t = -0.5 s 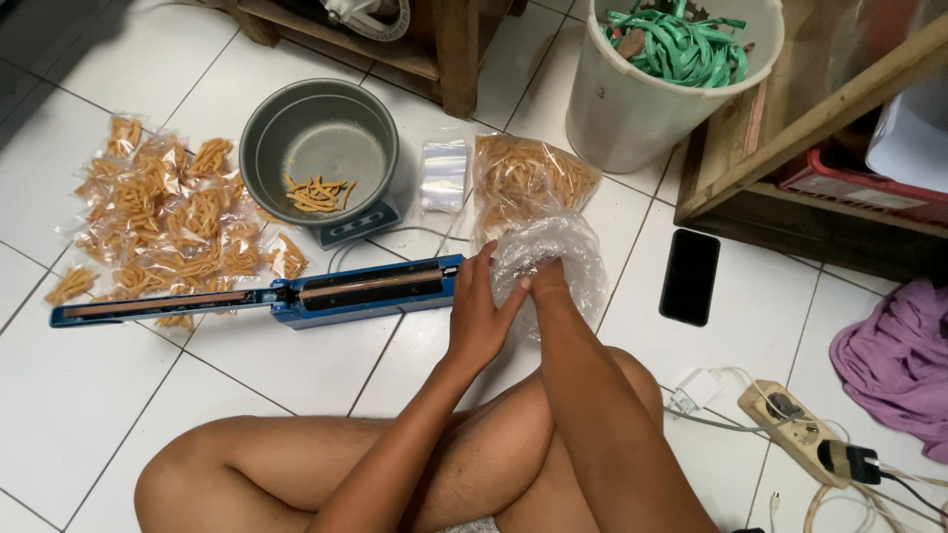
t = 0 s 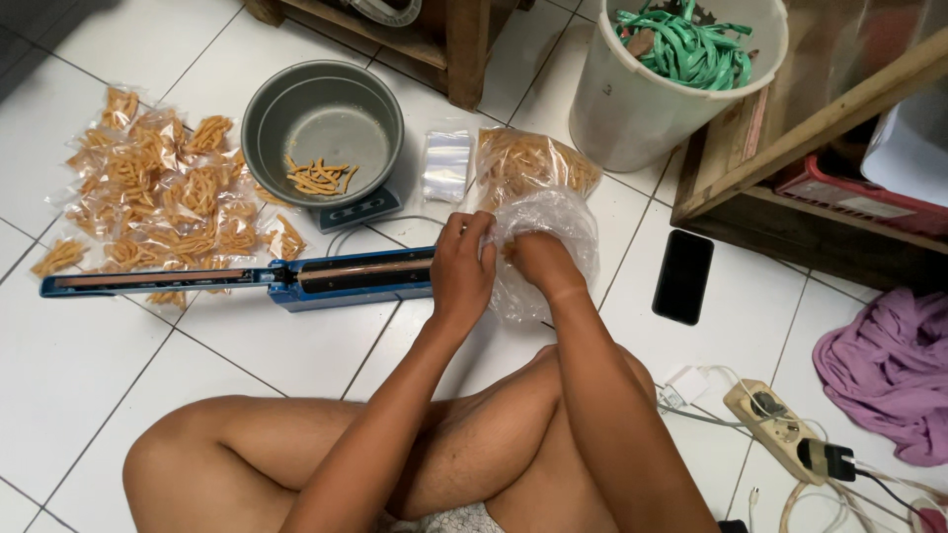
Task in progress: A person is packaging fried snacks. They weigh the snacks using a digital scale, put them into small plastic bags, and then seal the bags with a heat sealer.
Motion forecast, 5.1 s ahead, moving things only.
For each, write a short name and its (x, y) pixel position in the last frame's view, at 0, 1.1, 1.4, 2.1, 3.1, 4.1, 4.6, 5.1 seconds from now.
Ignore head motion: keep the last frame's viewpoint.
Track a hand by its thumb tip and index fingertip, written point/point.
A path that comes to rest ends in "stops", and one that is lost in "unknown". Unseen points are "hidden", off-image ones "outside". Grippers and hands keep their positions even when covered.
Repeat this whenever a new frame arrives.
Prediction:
handful of fried snack sticks: hidden (488, 245) (353, 172) (323, 158) (541, 251) hidden hidden hidden
small empty clear plastic bag: hidden hidden hidden hidden hidden hidden (439, 194) (355, 264)
left hand: (485, 239)/(493, 222) (364, 263)/(366, 254) (322, 266)/(326, 253) (320, 248)/(326, 236) (441, 299)/(457, 293) (351, 296)/(360, 283) (367, 281)/(369, 264) (346, 261)/(360, 245)
right hand: (511, 254)/(514, 248) (476, 224)/(468, 208) (337, 177)/(332, 166) (327, 172)/(321, 163) (524, 281)/(515, 269) (438, 190)/(419, 169) (456, 194)/(451, 190) (339, 305)/(331, 303)

